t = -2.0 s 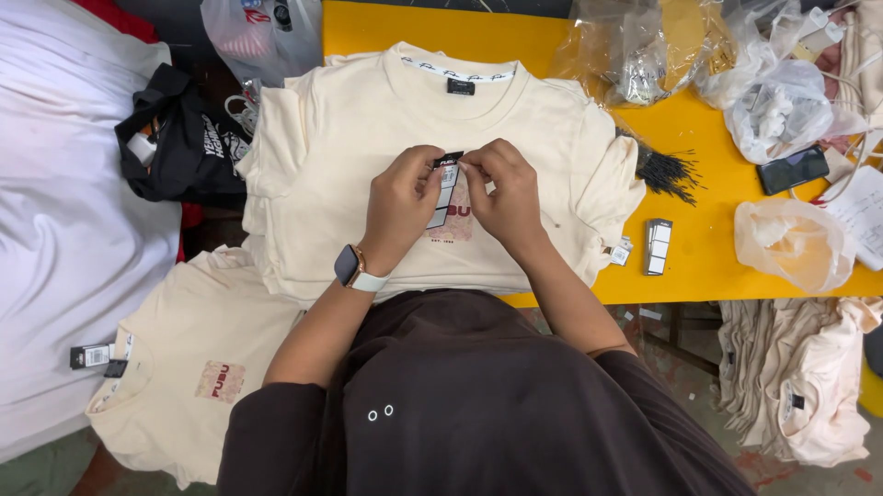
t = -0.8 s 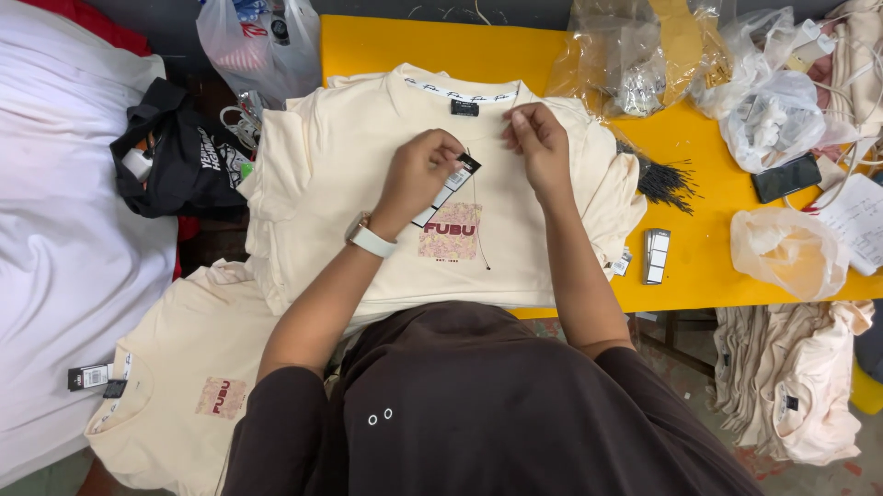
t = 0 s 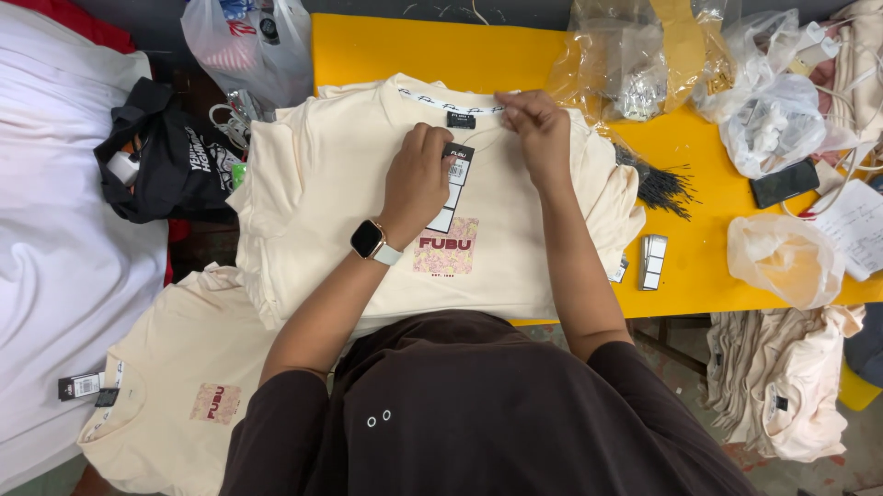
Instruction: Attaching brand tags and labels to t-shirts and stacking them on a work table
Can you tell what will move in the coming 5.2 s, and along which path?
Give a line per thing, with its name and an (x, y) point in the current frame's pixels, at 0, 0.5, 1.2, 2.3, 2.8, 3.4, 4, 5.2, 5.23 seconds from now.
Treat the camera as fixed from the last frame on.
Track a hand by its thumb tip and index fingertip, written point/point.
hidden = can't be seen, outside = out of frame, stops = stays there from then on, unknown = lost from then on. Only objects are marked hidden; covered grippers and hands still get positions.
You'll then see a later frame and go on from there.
cream FUBU t-shirt: (441, 218) (441, 218) (441, 218) (441, 218) (441, 218) (441, 218) (441, 218) (442, 200) (438, 195)
black and white hang tag set: (450, 187) (446, 194) (468, 211) (458, 182) (455, 182) (453, 188) (448, 187) (474, 156) (474, 156)
thin black tag string: (480, 134) (476, 149) (497, 177) (448, 132) (439, 123) (453, 134) (454, 139) (443, 129) (443, 129)
left hand: (448, 158)/(449, 144) (447, 159)/(443, 132) (462, 127)/(455, 124) (435, 127)/(433, 125) (432, 128)/(432, 124) (427, 125)/(425, 122) (433, 126)/(430, 123) (229, 252)/(226, 251) (229, 257)/(226, 255)
right hand: (509, 110)/(500, 94) (481, 125)/(472, 103) (484, 122)/(485, 105) (445, 105)/(440, 104) (451, 109)/(440, 117) (464, 121)/(452, 118) (451, 116)/(445, 114) (580, 283)/(594, 285) (583, 279)/(596, 279)

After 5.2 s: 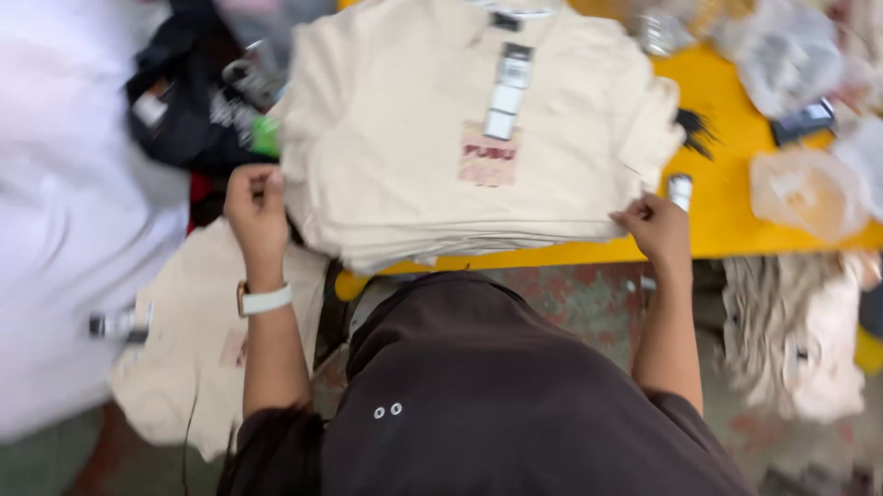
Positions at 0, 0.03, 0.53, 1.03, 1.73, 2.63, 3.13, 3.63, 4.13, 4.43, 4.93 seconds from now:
cream FUBU t-shirt: (480, 127) (477, 121) (489, 136) (405, 255) (436, 383) (331, 426) (140, 368) (238, 326) (225, 335) stops
black and white hang tag set: (508, 91) (508, 91) (506, 79) hidden hidden hidden hidden (127, 324) stops
long black and white hang tag: (679, 192) (679, 192) (679, 192) (679, 192) (679, 192) (679, 192) (679, 192) (679, 192) (679, 192) (679, 192) (716, 194)
left hand: (273, 171)/(272, 168) (274, 175)/(271, 173) (335, 190)/(329, 211) unknown
right hand: (615, 216)/(629, 217) (617, 211)/(631, 211) (640, 179)/(665, 167) (673, 98)/(687, 69) (449, 277)/(458, 274) (347, 272)/(331, 258) (254, 226)/(244, 224) (397, 326)/(393, 309) (643, 249)/(651, 245) (648, 204)/(663, 194) (707, 189)/(707, 185)

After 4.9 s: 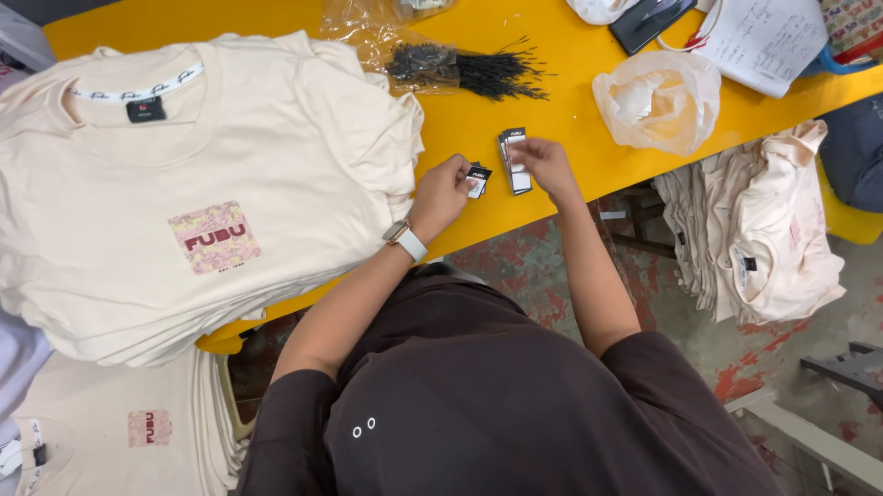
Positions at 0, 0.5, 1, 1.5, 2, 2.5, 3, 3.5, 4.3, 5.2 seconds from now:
long black and white hang tag: (516, 160) (520, 159) (466, 131) (374, 84) (295, 150) (218, 223) (63, 251) outside outside outside
small barcode tag: (476, 180) (483, 177) (479, 117) (376, 101) (305, 123) (279, 166) (201, 182) hidden hidden hidden
thin black tag string: hidden hidden (527, 68) (534, 16) (425, 59) (260, 161) (160, 185) (214, 216) (217, 229) (194, 221)
left hand: (473, 182)/(470, 174) (484, 167)/(480, 163) (474, 95)/(468, 66) (367, 79)/(351, 61) (284, 125)/(270, 102) (245, 174)/(230, 160) (147, 198)/(133, 182) (123, 220)/(136, 220) (129, 182)/(139, 181) (78, 174)/(86, 170)
right hand: (505, 156)/(509, 149) (529, 134)/(532, 130) (531, 76)/(533, 64) outside (433, 47)/(432, 45) (260, 162)/(261, 161) (160, 183)/(156, 183) (188, 189)/(186, 192) (168, 166)/(165, 168) (136, 168)/(135, 152)

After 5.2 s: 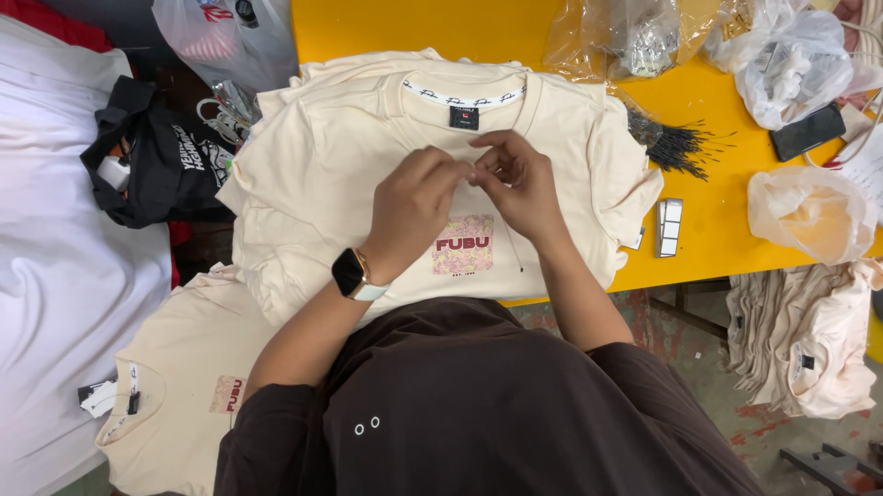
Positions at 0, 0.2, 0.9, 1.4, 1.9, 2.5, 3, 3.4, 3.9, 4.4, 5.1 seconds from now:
long black and white hang tag: (399, 195) (403, 197) (429, 215) (453, 199) (453, 199) (453, 199) (431, 187) (418, 179) (420, 177) (407, 172) hidden
small barcode tag: hidden hidden (455, 182) (491, 202) hidden hidden hidden (456, 151) (450, 152) hidden hidden
thin black tag string: (509, 234) (482, 189) (485, 144) (498, 163) (492, 153) (490, 155) (467, 132) (432, 114) (433, 120) (439, 137) (422, 135)
left hand: (457, 173)/(472, 172) (472, 190)/(481, 192) (451, 170)/(447, 149) (463, 115)/(459, 121) (494, 213)/(506, 225) (512, 210)/(505, 221) (495, 168)/(495, 173) (420, 111)/(419, 109) (424, 112)/(422, 114) (438, 130)/(437, 130) (382, 97)/(382, 87)
right hand: (469, 172)/(477, 158) (482, 188)/(470, 178) (503, 104)/(508, 99) (491, 123)/(493, 109) (474, 128)/(490, 93) (481, 130)/(486, 115) (434, 94)/(437, 82) (449, 98)/(435, 103) (442, 102)/(432, 111) (441, 114)/(428, 125) (444, 179)/(431, 132)

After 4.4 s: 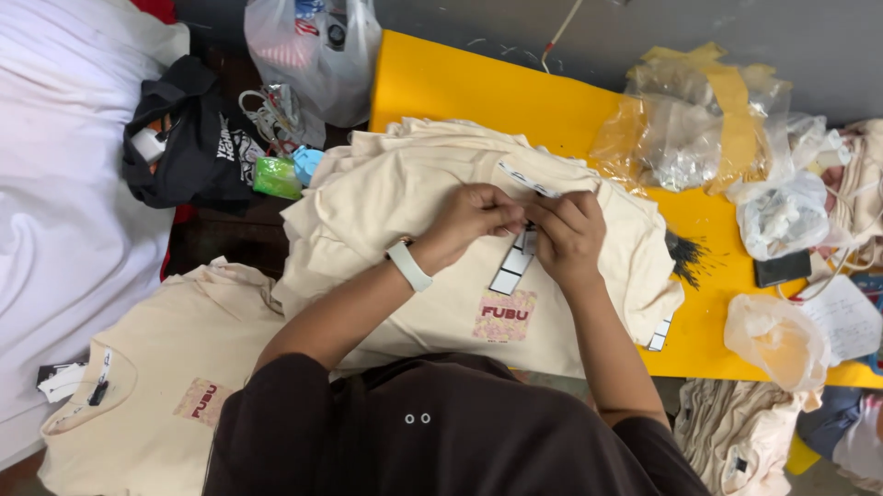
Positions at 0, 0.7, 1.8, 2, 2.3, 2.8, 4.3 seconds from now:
long black and white hang tag: (516, 260) hidden (537, 266) (537, 266) (537, 266) (552, 265) (586, 257)
small thread snips: hidden (447, 135) (523, 128) (510, 149) (511, 164) (510, 154) (511, 179)
left hand: (520, 210)/(517, 208) (435, 141)/(438, 131) (506, 134)/(509, 124) (508, 160)/(500, 145) (508, 172)/(499, 160) (510, 166)/(505, 146) (506, 190)/(510, 167)
right hand: (542, 207)/(525, 212) (518, 257)/(521, 215) (519, 180)/(522, 178) (537, 168)/(537, 165) (535, 164)/(535, 163) (542, 195)/(554, 179) (529, 192)/(534, 193)

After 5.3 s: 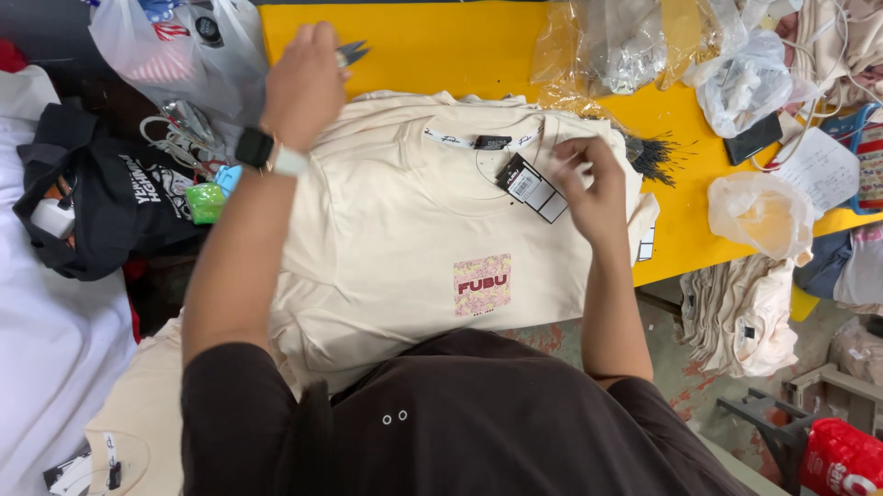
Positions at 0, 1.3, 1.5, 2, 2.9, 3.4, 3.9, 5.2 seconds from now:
cream FUBU t-shirt: (462, 251) (478, 268) (506, 302) (431, 421) outside (452, 426) (486, 481) (593, 463)
small barcode tag: (520, 180) (520, 180) (493, 206) hidden hidden hidden hidden hidden
left hand: (343, 69)/(335, 52) (331, 338)/(323, 351) (329, 360)/(317, 379) unknown
right hand: (552, 162)/(555, 151) (602, 277)/(607, 267) (681, 250)/(673, 253) (718, 263)/(747, 281) (437, 420)/(420, 407) (467, 368)/(458, 372) (522, 464)/(493, 457) (793, 355)/(769, 331)

